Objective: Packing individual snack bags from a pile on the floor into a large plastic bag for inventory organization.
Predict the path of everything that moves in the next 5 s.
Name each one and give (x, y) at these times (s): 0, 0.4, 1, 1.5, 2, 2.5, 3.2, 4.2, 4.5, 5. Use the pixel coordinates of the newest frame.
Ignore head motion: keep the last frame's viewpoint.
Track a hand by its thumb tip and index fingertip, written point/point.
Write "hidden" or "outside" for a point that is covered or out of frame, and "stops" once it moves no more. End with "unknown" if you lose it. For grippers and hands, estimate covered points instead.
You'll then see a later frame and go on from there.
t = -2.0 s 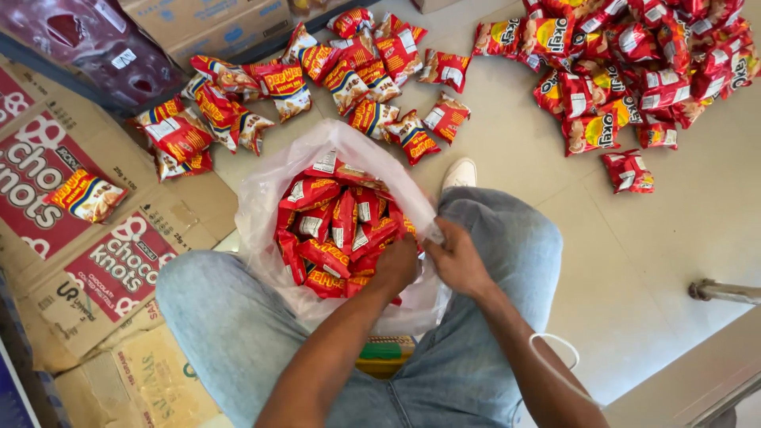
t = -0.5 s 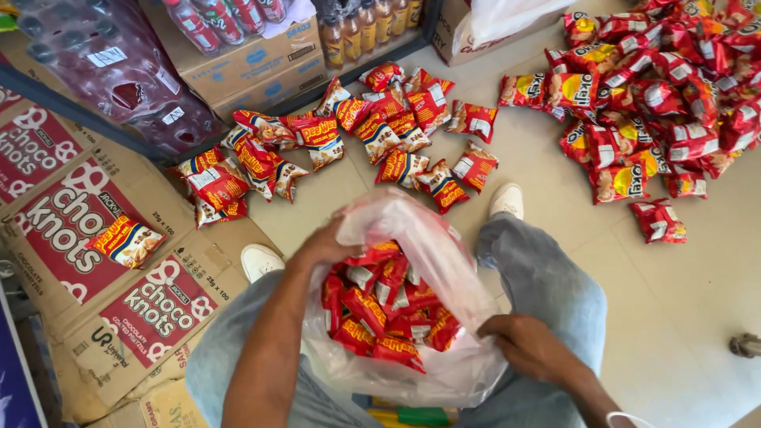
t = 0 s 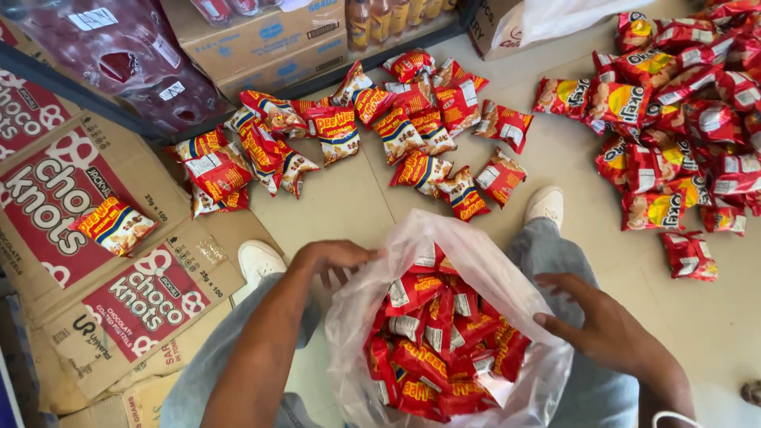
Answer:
large translucent plastic bag: (442, 327) (444, 308) (454, 320) (458, 331) (431, 363) stops
red PeeWee snack bag: (264, 152) (282, 153) (366, 264) (358, 250) (468, 306) (470, 285) (475, 291) (444, 275) (461, 273) (493, 312)
left hand: (382, 254)/(369, 263) (308, 170)/(261, 138) (360, 262)/(352, 239) (386, 241)/(374, 241) (441, 303)/(435, 270) (428, 262)/(431, 259) (431, 264)/(429, 273) (441, 269)/(433, 255) (450, 278)/(423, 240) (457, 338)/(509, 317)
right hand: (536, 323)/(533, 285) (504, 312)/(511, 272) (481, 337)/(489, 288) (443, 385)/(441, 340) (477, 337)/(475, 302) (527, 325)/(498, 297) (537, 294)/(506, 291) (499, 305)/(487, 303) (521, 295)/(505, 300) (533, 304)/(532, 312)

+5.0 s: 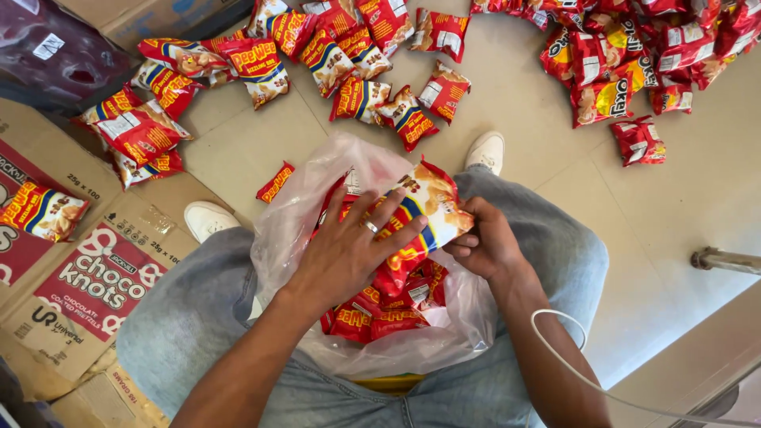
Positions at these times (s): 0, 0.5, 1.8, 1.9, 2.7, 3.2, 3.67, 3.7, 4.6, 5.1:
large translucent plastic bag: (369, 267) (369, 267) (376, 258) (376, 257) (375, 251) (374, 256) (379, 278) (380, 278) (357, 230) (355, 223)
red PeeWee snack bag: (419, 221) (348, 193) hidden hidden hidden hidden hidden hidden hidden hidden
left hand: (382, 251)/(422, 218) (338, 213)/(335, 188) (439, 228)/(427, 205) (440, 229)/(438, 212) (425, 225)/(433, 221) (408, 237)/(417, 232) (315, 176)/(302, 157) (291, 177)/(278, 158) (245, 190)/(226, 166) (282, 194)/(277, 187)
right hand: (461, 207)/(460, 215) (437, 218)/(433, 194) (442, 232)/(441, 217) (435, 237)/(433, 224) (412, 240)/(409, 223) (414, 229)/(414, 202) (420, 250)/(404, 237) (423, 251)/(409, 239) (331, 263)/(320, 222) (328, 265)/(317, 232)

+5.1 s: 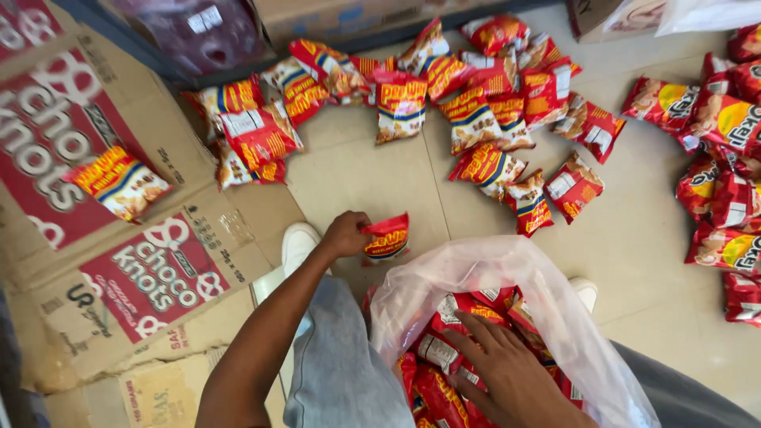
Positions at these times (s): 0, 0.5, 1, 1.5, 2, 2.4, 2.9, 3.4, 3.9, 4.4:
large translucent plastic bag: (499, 339) outside stops
red PeeWee snack bag: (385, 238) (640, 372) outside (683, 400) (715, 416) outside outside outside outside (662, 410)
left hand: (371, 239)/(367, 227) (471, 251)/(479, 240) (553, 362)/(548, 347) (510, 299)/(507, 299) (533, 334)/(530, 331) (543, 318)/(542, 303) (548, 328)/(551, 320) (544, 312)/(538, 302) (549, 310)/(541, 301) (575, 358)/(562, 319)
right hand: (455, 379)/(447, 331) (596, 392)/(609, 330) (676, 366)/(641, 333) (681, 358)/(649, 342) (714, 358)/(684, 348) (684, 358)/(649, 348) (658, 349)/(634, 358) (658, 357)/(639, 360) (683, 359)/(671, 373) (644, 360)/(630, 348)

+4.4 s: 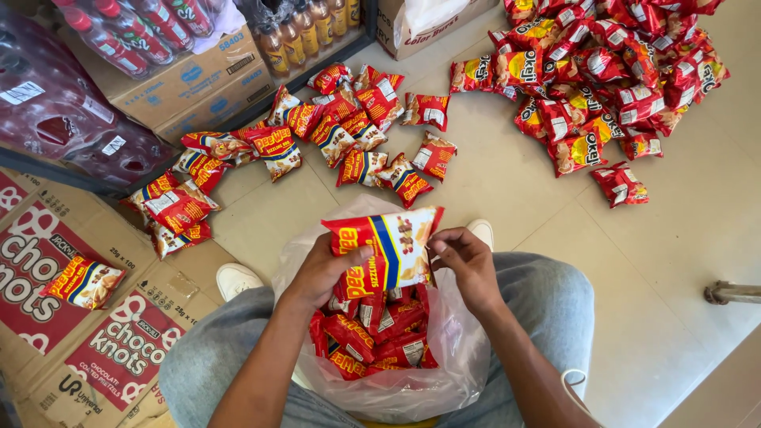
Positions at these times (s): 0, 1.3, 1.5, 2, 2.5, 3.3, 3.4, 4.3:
large translucent plastic bag: (383, 323) (383, 323) (383, 323) (383, 323) (383, 323) (383, 323) (383, 323) (382, 304)
red PeeWee snack bag: (383, 251) (379, 244) (381, 241) (405, 231) (385, 247) (376, 236) (368, 244) (380, 266)
left hand: (371, 254)/(376, 239) (353, 228)/(365, 230) (355, 228)/(363, 228) (400, 296)/(353, 204) (381, 263)/(362, 203) (366, 241)/(368, 226) (365, 248)/(361, 231) (379, 280)/(367, 262)
right hand: (441, 243)/(437, 241) (431, 247)/(423, 254) (435, 242)/(426, 249) (455, 232)/(442, 236) (434, 245)/(425, 247) (436, 238)/(438, 233) (436, 237)/(445, 224) (442, 248)/(442, 241)

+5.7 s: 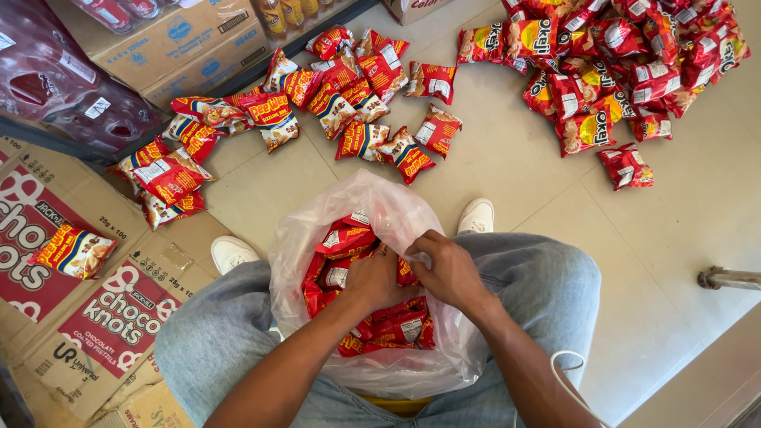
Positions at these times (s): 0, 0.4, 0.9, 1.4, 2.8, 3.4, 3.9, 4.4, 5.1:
large translucent plastic bag: (375, 288) (374, 287) (358, 295) (379, 265) (355, 249) (351, 294) (363, 325) stops
red PeeWee snack bag: (171, 176) (171, 176) (171, 176) (171, 176) (288, 229) (315, 216) (397, 240) (388, 248) (371, 244)
red PeeWee snack bag: (174, 208) (174, 208) (174, 208) (174, 208) (248, 221) (254, 220) (262, 218) stops
left hand: (419, 292)/(393, 245) (390, 280)/(372, 236) (184, 230)/(135, 195) (183, 228)/(145, 209) (276, 250)/(272, 220) (288, 239)/(282, 216) (374, 264)/(371, 234) (352, 231)/(359, 225) (327, 213)/(327, 211)
right hand: (416, 263)/(411, 254) (411, 272)/(410, 265) (413, 279)/(416, 273) (461, 262)/(467, 259) (418, 273)/(420, 264) (393, 295)/(399, 263) (415, 250)/(417, 236) (412, 244)/(409, 241) (423, 236)/(404, 238)

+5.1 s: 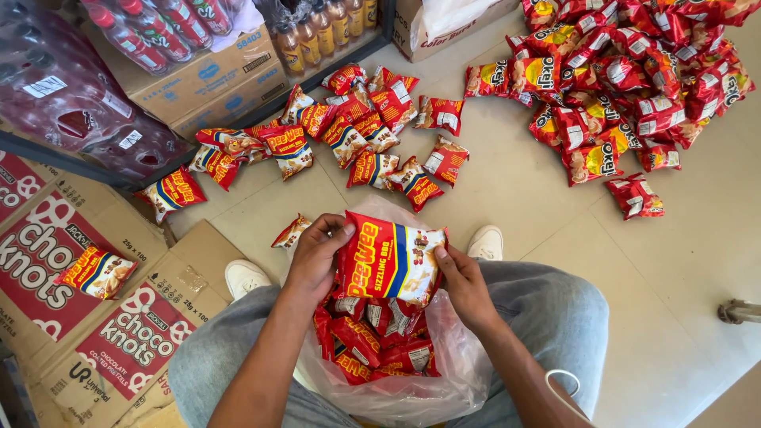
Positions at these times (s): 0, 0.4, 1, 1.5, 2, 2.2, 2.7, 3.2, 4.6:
large translucent plastic bag: (390, 333) (390, 333) (390, 333) (390, 333) (390, 333) (390, 333) (390, 333) (390, 333) (381, 307)
red PeeWee snack bag: (390, 259) (388, 261) (404, 226) (389, 217) (389, 221) (391, 221) (402, 234) (402, 271) (381, 267)
left hand: (351, 228)/(351, 227) (343, 222)/(338, 229) (363, 231)/(363, 241) (346, 222)/(352, 228) (348, 220)/(354, 233) (348, 219)/(348, 240) (355, 230)/(350, 245) (364, 235)/(358, 242) (385, 287)/(369, 250)
right hand: (440, 251)/(422, 254) (447, 246)/(425, 254) (457, 242)/(447, 235) (430, 256)/(430, 244) (437, 259)/(432, 256) (442, 257)/(439, 256) (448, 254)/(443, 242) (444, 251)/(430, 254) (443, 257)/(442, 241)

